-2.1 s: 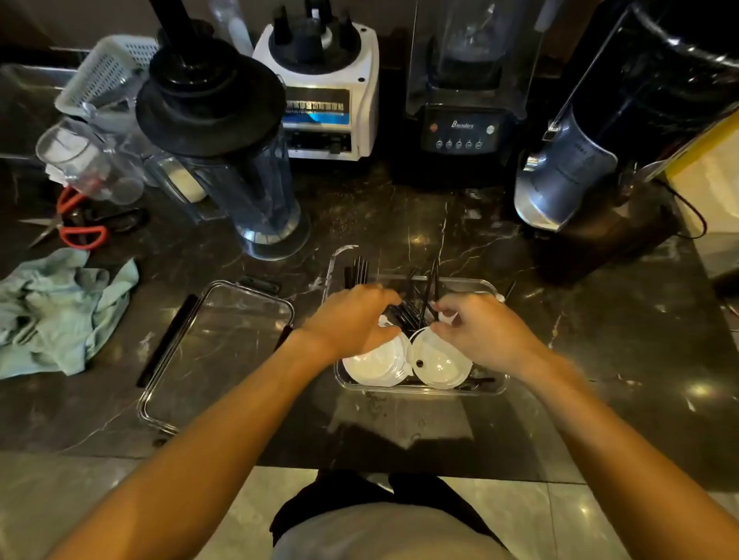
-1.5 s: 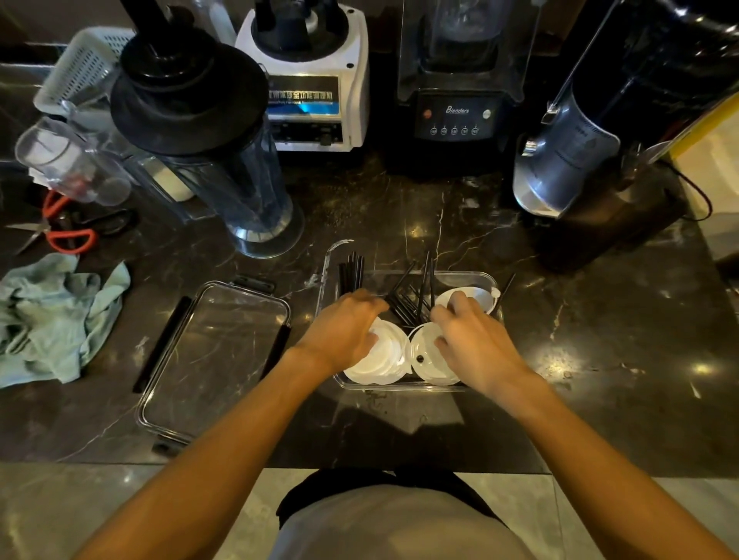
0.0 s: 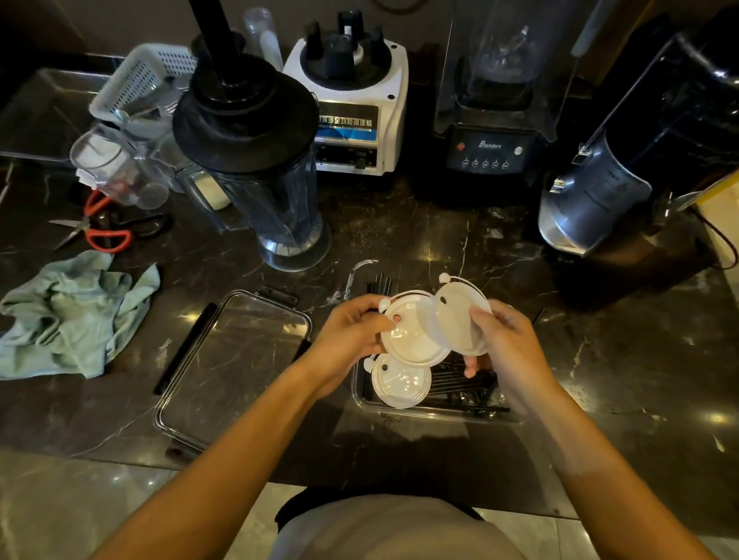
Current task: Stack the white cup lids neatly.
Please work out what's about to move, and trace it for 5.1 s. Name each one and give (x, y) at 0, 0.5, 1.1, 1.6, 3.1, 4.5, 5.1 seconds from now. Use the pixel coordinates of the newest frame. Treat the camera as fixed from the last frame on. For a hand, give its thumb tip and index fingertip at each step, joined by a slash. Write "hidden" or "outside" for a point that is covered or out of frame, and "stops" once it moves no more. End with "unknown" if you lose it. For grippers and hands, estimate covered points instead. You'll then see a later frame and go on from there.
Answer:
white cup lid: (461, 316) (426, 324) (412, 334) (346, 324) (354, 331) (243, 332) (250, 325)
left hand: (393, 324)/(400, 305) (395, 303)/(409, 302) (400, 338)/(398, 310) (334, 326)/(332, 307) (320, 320)/(338, 313) (244, 343)/(229, 319) (243, 348)/(230, 321)
right hand: (471, 310)/(455, 312) (446, 310)/(456, 315) (429, 326)/(430, 326) (406, 368)/(416, 349) (372, 311)/(367, 307) (261, 300)/(263, 318) (262, 320)/(269, 306)

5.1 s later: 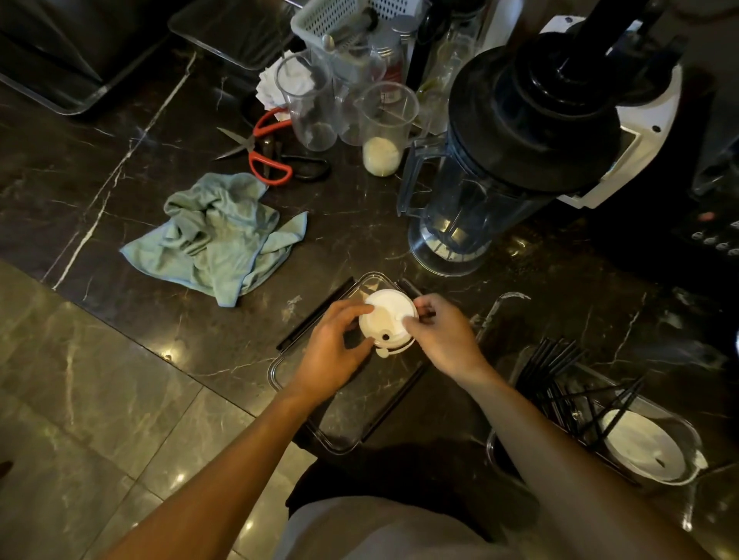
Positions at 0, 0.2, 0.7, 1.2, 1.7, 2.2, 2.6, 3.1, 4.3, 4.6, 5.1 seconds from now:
white cup lid: (643, 445) (643, 445) (643, 445) (643, 445) (640, 442) (658, 433) (629, 387) (523, 341) (385, 326) stops
left hand: (376, 341)/(372, 308) (372, 333)/(372, 303) (359, 315)/(376, 309) (546, 351)/(552, 330) (640, 472)/(662, 449) (671, 459)/(675, 445) (644, 413)/(639, 386) (505, 351)/(501, 345) (357, 335)/(361, 323) (354, 331)/(363, 322) (376, 321)/(367, 311)
right hand: (403, 319)/(410, 305) (402, 319)/(415, 304) (396, 333)/(412, 339) (593, 358)/(598, 358) (673, 487)/(657, 456) (722, 454)/(716, 436) (709, 411)/(702, 402) (508, 383)/(540, 316) (410, 351)/(371, 295) (389, 357)/(369, 295) (392, 357)/(383, 283)

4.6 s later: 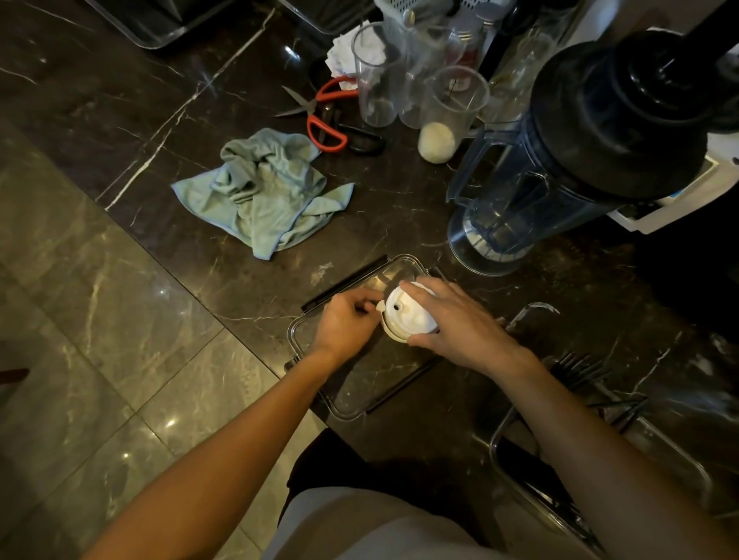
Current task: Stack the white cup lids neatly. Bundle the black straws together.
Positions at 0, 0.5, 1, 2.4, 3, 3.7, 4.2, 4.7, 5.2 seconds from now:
bunch of black straws: (566, 439) (566, 439) (566, 439) (569, 441) (563, 433) (560, 436) (543, 367) (532, 363) (530, 365)
left hand: (379, 307)/(389, 299) (403, 300)/(396, 290) (550, 355)/(549, 336) (568, 459)/(561, 406) (597, 456)/(592, 449) (595, 437)/(596, 438) (604, 373)/(605, 373) (592, 372)/(595, 371) (591, 371)/(592, 369)
right hand: (409, 337)/(401, 274) (412, 338)/(418, 265) (596, 390)/(609, 367) (586, 479)/(589, 462) (564, 475)/(565, 458) (588, 499)/(587, 483) (533, 491)/(565, 437) (524, 480)/(584, 409) (538, 489)/(548, 417)

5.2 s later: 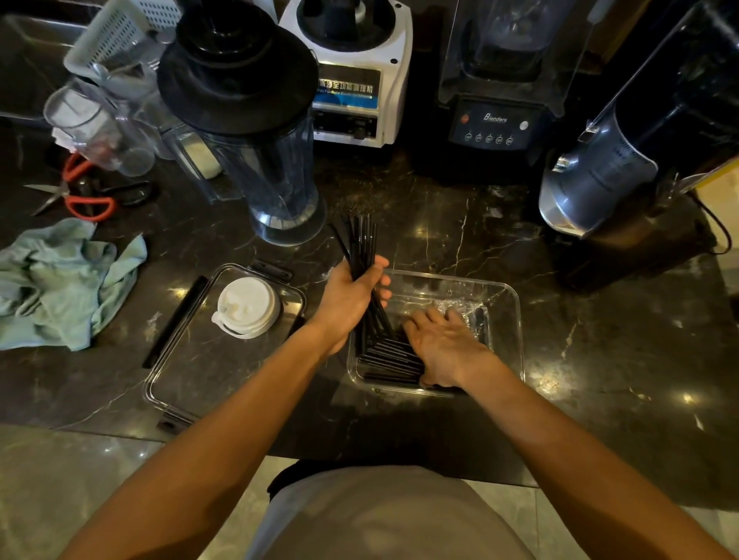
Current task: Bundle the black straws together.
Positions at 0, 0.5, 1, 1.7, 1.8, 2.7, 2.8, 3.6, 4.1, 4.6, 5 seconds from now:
bunch of black straws: (366, 291) (364, 288) (363, 289) (350, 284) (342, 279) (459, 302) (457, 301) (418, 299) (406, 286) (356, 260) (317, 277)
left hand: (379, 267)/(386, 265) (377, 267)/(384, 265) (377, 268)/(383, 265) (355, 254)/(364, 250) (347, 250)/(356, 243) (396, 278)/(405, 276) (411, 287)/(420, 286) (437, 293)/(441, 284) (425, 285)/(434, 278) (377, 245)/(377, 232) (343, 262)/(338, 245)
right hand: (421, 380)/(404, 321) (416, 377)/(408, 326) (409, 375)/(404, 325) (407, 349)/(409, 328) (408, 347)/(409, 321) (456, 270)/(447, 266) (461, 261)/(449, 259) (436, 233)/(408, 251) (451, 231)/(401, 261) (436, 274)/(390, 283) (407, 265)/(365, 275)

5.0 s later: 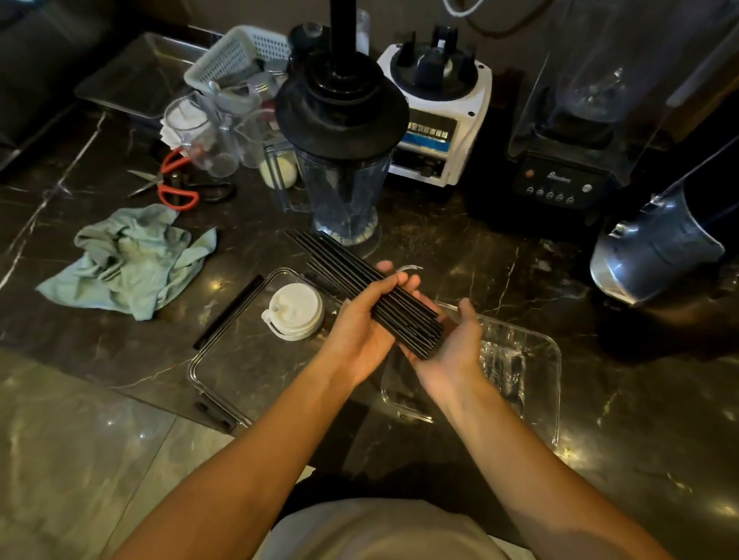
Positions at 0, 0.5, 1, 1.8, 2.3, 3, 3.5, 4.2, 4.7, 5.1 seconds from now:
bunch of black straws: (373, 294) (299, 315) (302, 346) (304, 339) (310, 352) (268, 319) (247, 336) (253, 338) (271, 339) (264, 344)
left hand: (403, 284)/(401, 268) (334, 313)/(333, 300) (327, 343)/(328, 328) (329, 327)/(336, 320) (332, 332)/(335, 328) (276, 289)/(278, 299) (268, 319)/(275, 320) (256, 334)/(248, 334) (275, 335)/(258, 338) (260, 323)/(235, 319)
right hand: (458, 299)/(414, 301) (359, 225)/(313, 252) (213, 282)/(234, 310) (278, 231)/(264, 250) (226, 277)/(263, 302) (344, 275)/(309, 290) (265, 391)/(262, 340) (275, 373)/(285, 348) (289, 383)/(299, 361) (292, 384)/(299, 357)

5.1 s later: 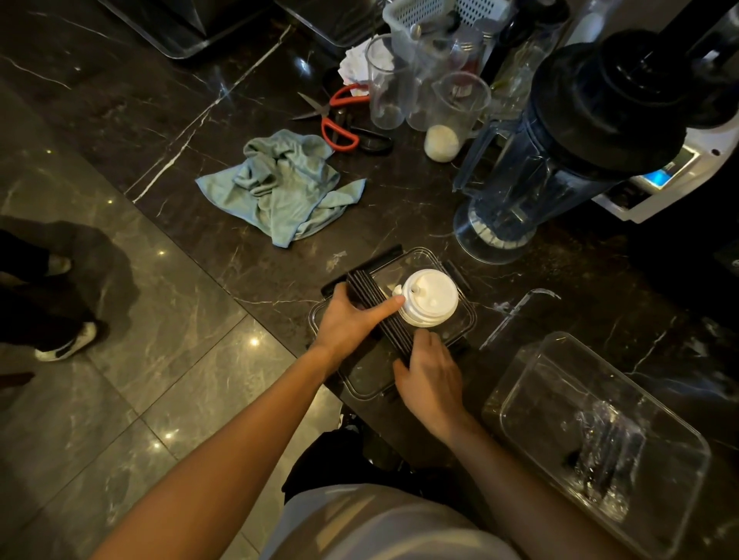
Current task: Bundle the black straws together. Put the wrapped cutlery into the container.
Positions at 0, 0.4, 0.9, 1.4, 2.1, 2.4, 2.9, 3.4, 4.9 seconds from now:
plastic-wrapped cutlery: (607, 456) (607, 456) (607, 456) (607, 456) (607, 456) (624, 452) (620, 445) (618, 436) (598, 445)
left hand: (401, 297)/(363, 280) (389, 284)/(348, 266) (388, 326)/(346, 273) (383, 326)/(344, 278) (602, 396)/(606, 382) (581, 451)/(593, 449) (578, 438)/(593, 413) (576, 423)/(581, 406) (570, 456)/(573, 434)
right hand: (396, 364)/(411, 340) (394, 358)/(417, 342) (390, 368)/(425, 345) (387, 377)/(436, 333) (630, 422)/(642, 415) (608, 456)/(624, 454) (595, 429)/(595, 417) (624, 446)/(623, 431) (589, 455)/(588, 425)

